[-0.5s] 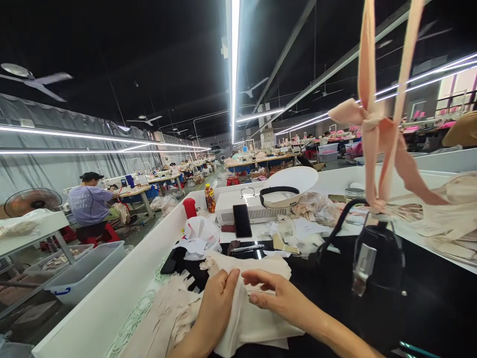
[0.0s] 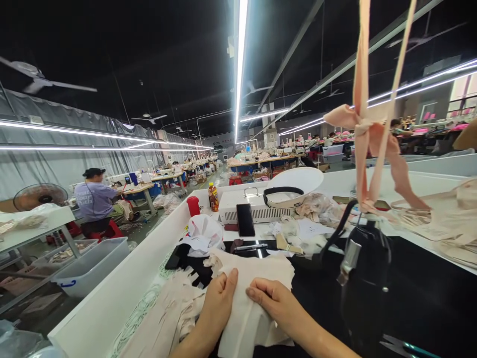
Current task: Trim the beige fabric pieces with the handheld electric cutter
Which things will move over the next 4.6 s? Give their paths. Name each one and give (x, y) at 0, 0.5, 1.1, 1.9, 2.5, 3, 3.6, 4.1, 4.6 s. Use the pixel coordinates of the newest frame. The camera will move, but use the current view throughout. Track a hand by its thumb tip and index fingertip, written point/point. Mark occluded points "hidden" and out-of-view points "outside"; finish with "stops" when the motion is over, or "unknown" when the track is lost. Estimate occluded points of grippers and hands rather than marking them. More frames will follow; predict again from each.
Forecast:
beige fabric piece: (246, 318) (252, 326) (253, 325) (256, 273) (249, 274) stops
beige fabric piece: hidden hidden hidden hidden hidden hidden (155, 352) outside outside
left hand: (238, 267)/(231, 292) (244, 277)/(239, 302) (240, 269)/(229, 291) (229, 251)/(224, 250) (229, 256)/(225, 253) (209, 268)/(206, 266) (160, 311)/(163, 318) (180, 315)/(182, 322) (228, 334)/(229, 350)
right hand: (243, 286)/(258, 304) (244, 282)/(262, 302) (241, 287)/(261, 304) (272, 253)/(280, 260) (268, 266)/(262, 266) (262, 289)/(256, 287) (256, 313)/(249, 316) outside (251, 345)/outside

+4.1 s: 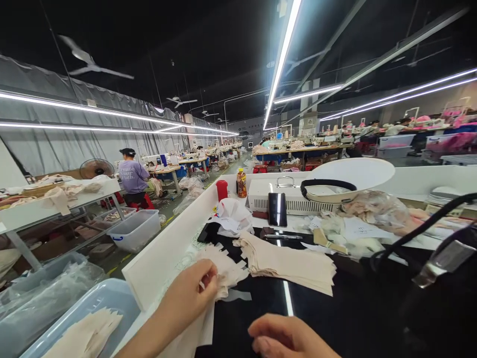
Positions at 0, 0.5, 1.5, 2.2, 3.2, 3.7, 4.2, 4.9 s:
black handheld electric cutter: (451, 273) (451, 273) (451, 273) (451, 273) (451, 273) (451, 273) (451, 273) (427, 274)
beige fabric piece: (195, 308) (269, 332) (269, 315) (273, 344) outside outside outside outside
left hand: (212, 280)/(214, 286) (259, 306)/(257, 319) (272, 295)/(269, 306) (290, 319)/(257, 329) (300, 331)/(276, 346) (307, 322)/(318, 323) outside outside
right hand: (255, 336)/(246, 334) (284, 321)/(277, 336) (319, 312)/(317, 329) outside unknown

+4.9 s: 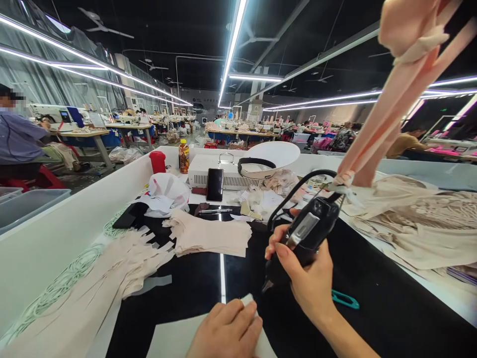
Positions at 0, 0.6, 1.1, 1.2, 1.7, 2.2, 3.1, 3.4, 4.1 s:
black handheld electric cutter: (304, 239) (296, 239) (296, 239) (296, 239) (296, 241) (297, 242) (294, 246) (295, 244) (355, 278)
beige fabric piece: (209, 336) (208, 337) (208, 337) (208, 337) (208, 337) (208, 337) (208, 337) (207, 338) (197, 324)
left hand: outside/(259, 319) (255, 329)/(259, 321) (263, 342)/(260, 320) (260, 338)/(260, 320) (261, 343)/(260, 322) (265, 351)/(259, 324) (263, 350)/(257, 322) (262, 346)/(257, 322) outside/(270, 354)
right hand: (273, 239)/(288, 227) (271, 243)/(282, 227) (272, 243)/(280, 225) (272, 244)/(281, 227) (272, 247)/(281, 230) (271, 243)/(281, 227) (264, 251)/(273, 232) (267, 248)/(277, 229) (321, 279)/(323, 250)

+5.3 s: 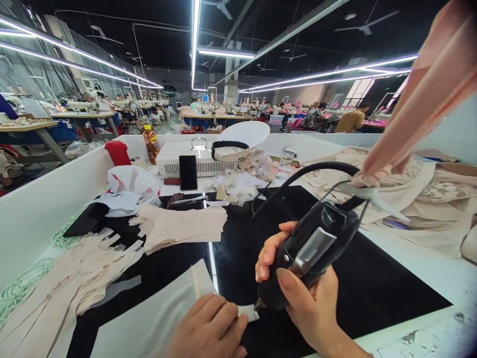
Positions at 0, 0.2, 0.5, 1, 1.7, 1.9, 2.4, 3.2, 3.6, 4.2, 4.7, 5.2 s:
black handheld electric cutter: (309, 253) (306, 250) (310, 249) (309, 252) (316, 257) (317, 258) (320, 257) (303, 246) (290, 249) (308, 249) (303, 250) (299, 261)
left hand: (252, 347)/(245, 317) (251, 344)/(245, 318) (250, 343)/(244, 316) (249, 345)/(245, 315) (233, 322)/(239, 318) (229, 319)/(238, 317) (227, 314)/(236, 316) (233, 320)/(235, 317) (234, 319)/(236, 318) (230, 317)/(234, 318) (233, 320)/(233, 319) (232, 321)/(233, 317)
right hand: (277, 264)/(283, 231) (274, 261)/(280, 230) (279, 260)/(285, 230) (278, 261)/(283, 232) (281, 266)/(288, 236) (285, 265)/(290, 236) (285, 262)/(291, 237) (273, 252)/(280, 228) (260, 254)/(268, 231) (275, 254)/(284, 230) (271, 251)/(279, 230) (269, 271)/(276, 240)

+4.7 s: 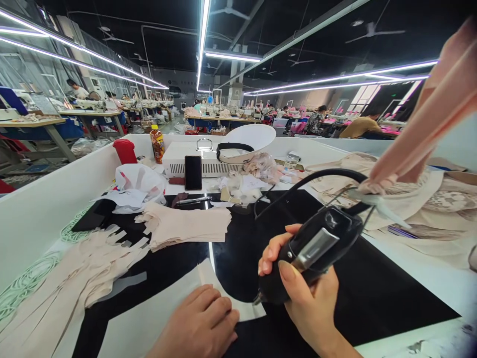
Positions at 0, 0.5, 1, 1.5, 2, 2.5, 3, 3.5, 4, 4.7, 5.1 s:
black handheld electric cutter: (312, 253) (309, 263) (323, 263) (321, 263) (295, 220) (276, 221) (258, 218) (243, 224) (231, 229) (245, 226) (245, 225)
beige fabric piece: (174, 315) (174, 315) (174, 315) (174, 315) (208, 292) (211, 302) (207, 299) (204, 308) stops
left hand: (237, 321)/(237, 319) (236, 322)/(237, 317) (236, 323)/(237, 317) (235, 321)/(237, 316) (204, 301)/(214, 304) (220, 299)/(226, 276) (219, 319)/(223, 256) (215, 324)/(217, 274) (204, 316)/(224, 261) (212, 327)/(209, 287) (214, 325)/(211, 287)
right hand: (279, 253)/(287, 232) (279, 272)/(284, 242) (290, 265)/(297, 241) (286, 267)/(292, 242) (269, 222)/(281, 216) (251, 222)/(259, 219) (233, 221)/(244, 216) (219, 230)/(231, 223) (207, 238)/(219, 227) (223, 228)/(234, 223) (224, 228)/(234, 224)

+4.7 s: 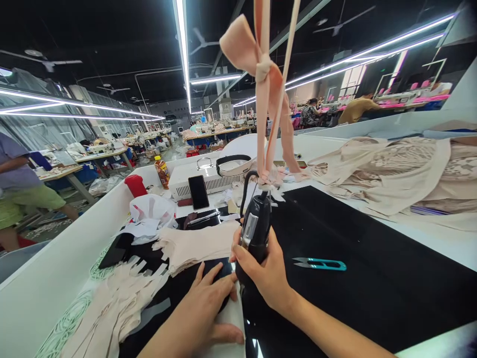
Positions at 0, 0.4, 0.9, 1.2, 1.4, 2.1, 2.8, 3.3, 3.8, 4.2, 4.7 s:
black handheld electric cutter: (253, 237) (253, 235) (254, 242) (261, 245) (259, 250) (253, 250) (269, 247) (274, 245) (281, 258) (305, 269) (267, 233)
beige fabric piece: (227, 323) (227, 323) (227, 323) (227, 323) (227, 323) (227, 323) (224, 337) (218, 338) (220, 348) (222, 339) (216, 332)
left hand: (245, 352)/(235, 307) (247, 350)/(237, 307) (246, 347)/(238, 305) (240, 348)/(239, 300) (237, 346)/(241, 294) (228, 338)/(241, 276) (226, 318)/(228, 307) (230, 353)/outside (223, 315)/(236, 312) (227, 317)/(235, 310) (232, 320)/(236, 314)
right hand: (232, 242)/(243, 235) (234, 242)/(243, 236) (231, 250)/(244, 244) (234, 255)/(246, 245) (234, 261)/(246, 252) (229, 266)/(238, 247) (241, 259)/(252, 252) (244, 258)/(253, 240) (256, 273)/(258, 247) (275, 288)/(272, 257) (246, 239)/(253, 224)

